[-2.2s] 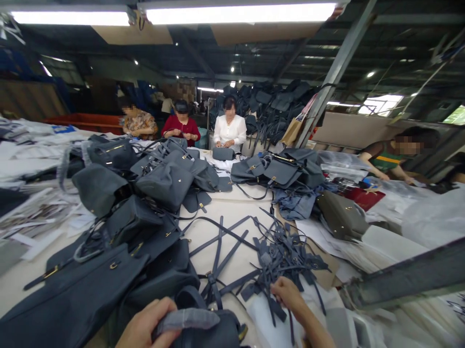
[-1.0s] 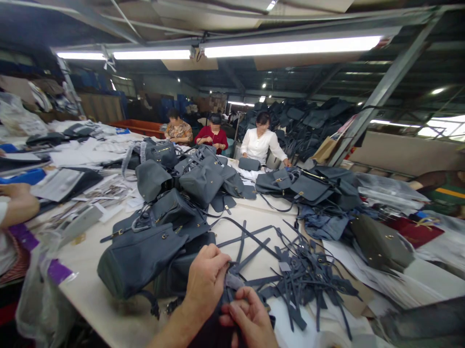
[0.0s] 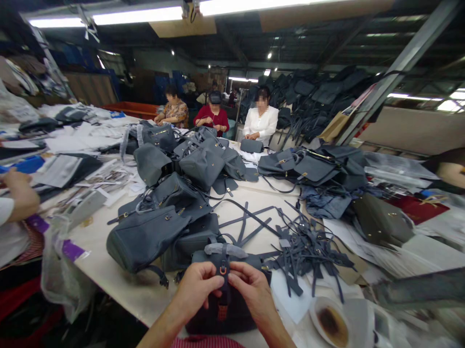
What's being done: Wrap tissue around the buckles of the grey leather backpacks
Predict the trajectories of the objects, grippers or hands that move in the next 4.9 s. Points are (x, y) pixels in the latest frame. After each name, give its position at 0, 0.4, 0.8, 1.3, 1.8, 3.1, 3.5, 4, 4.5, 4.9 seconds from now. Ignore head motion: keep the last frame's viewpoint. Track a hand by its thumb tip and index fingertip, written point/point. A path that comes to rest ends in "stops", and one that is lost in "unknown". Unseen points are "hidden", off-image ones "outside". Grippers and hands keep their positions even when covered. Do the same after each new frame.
grey leather backpack with wrapped handle: (227, 298) (227, 298) (227, 298) (227, 298) (227, 298) (230, 296) (232, 293) (234, 293) (231, 281) (231, 281)
thin grey leather strap with tag and metal ring: (224, 282) (225, 281) (226, 276) (227, 276) (233, 276) (233, 285) (225, 283) (223, 291) (221, 289) (220, 288)
left hand: (225, 280)/(219, 286) (224, 282)/(218, 280) (226, 275)/(222, 276) (230, 286)/(226, 278) (222, 280)/(228, 289) (227, 265)/(231, 274) (218, 262)/(224, 270) (218, 261)/(222, 269) (229, 279)/(229, 272) (228, 259)/(225, 263)
right hand: (226, 276)/(224, 268) (226, 275)/(227, 271) (232, 274)/(232, 267) (231, 279)/(237, 268) (237, 281)/(244, 272) (238, 288)/(242, 296) (232, 288)/(233, 297) (222, 320)/(233, 322) (222, 312)/(225, 314) (225, 338)/(224, 341)

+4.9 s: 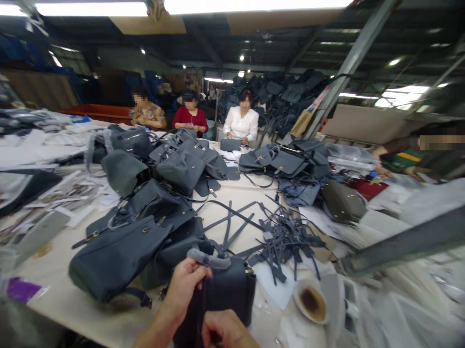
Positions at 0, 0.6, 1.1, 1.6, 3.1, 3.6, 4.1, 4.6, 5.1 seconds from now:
thin grey leather strap with tag and metal ring: (203, 298) (204, 284) (207, 277) (198, 291) (198, 290) (199, 295) (198, 293) hidden hidden
white tissue paper sheet: (276, 285) (278, 280) (276, 268) (257, 303) (199, 286) (201, 288) (196, 289) (186, 296) (186, 298)
left hand: (208, 265)/(206, 270) (207, 264)/(206, 273) (212, 264)/(208, 270) (209, 264)/(201, 270) (198, 289)/(197, 280) (195, 297)/(200, 278) (197, 292)/(199, 275) (200, 279)/(201, 279) (196, 275)/(194, 278)
right hand: outside (273, 302)/(264, 301) (269, 280)/(267, 284) (256, 296)/(256, 297) (209, 277)/(206, 281) (210, 284)/(206, 281) (200, 293)/(201, 283) (201, 282)/(206, 291) (196, 301)/(202, 300)

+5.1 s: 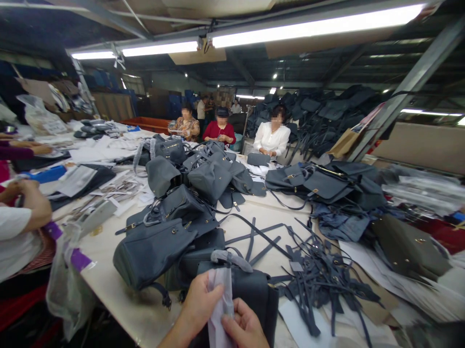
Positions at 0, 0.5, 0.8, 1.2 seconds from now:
white tissue paper sheet: (220, 307) (221, 310) (224, 311) (228, 313)
left hand: (222, 287)/(221, 289) (227, 282)/(223, 285) (229, 286)/(224, 289) (214, 302)/(226, 300)
right hand: (223, 315)/(226, 316) (213, 336)/(210, 317) (227, 308)/(226, 315) (225, 301)/(226, 313)

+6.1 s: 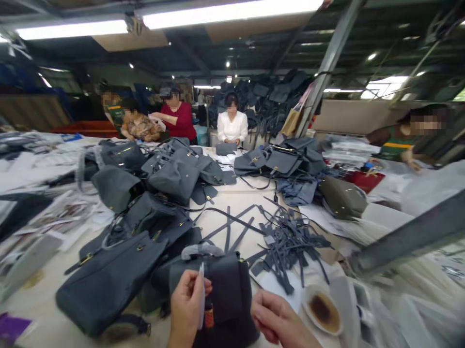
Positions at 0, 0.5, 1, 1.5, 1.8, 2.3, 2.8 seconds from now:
white tissue paper sheet: (201, 296) (199, 295) (197, 304) (193, 320) (194, 315) (192, 306) (189, 320)
left hand: (207, 274)/(205, 284) (202, 286)/(206, 291) (199, 282)/(199, 294) (194, 288)/(189, 299) (193, 284)/(187, 295) (195, 287)/(193, 294) (195, 289)/(194, 291)
right hand: (239, 302)/(245, 314) (202, 286)/(205, 294) (208, 292)/(209, 295) (199, 291)/(198, 283) (192, 287)/(192, 276) (186, 280)/(186, 272) (192, 290)/(189, 280)

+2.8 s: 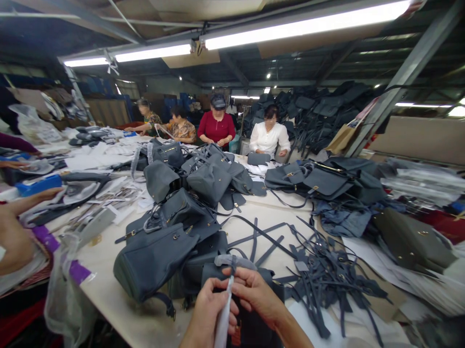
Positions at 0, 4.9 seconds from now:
grey leather backpack with wrapped handle: (240, 307) (241, 268)
right hand: (230, 285)/(223, 275) (285, 270)/(276, 260)

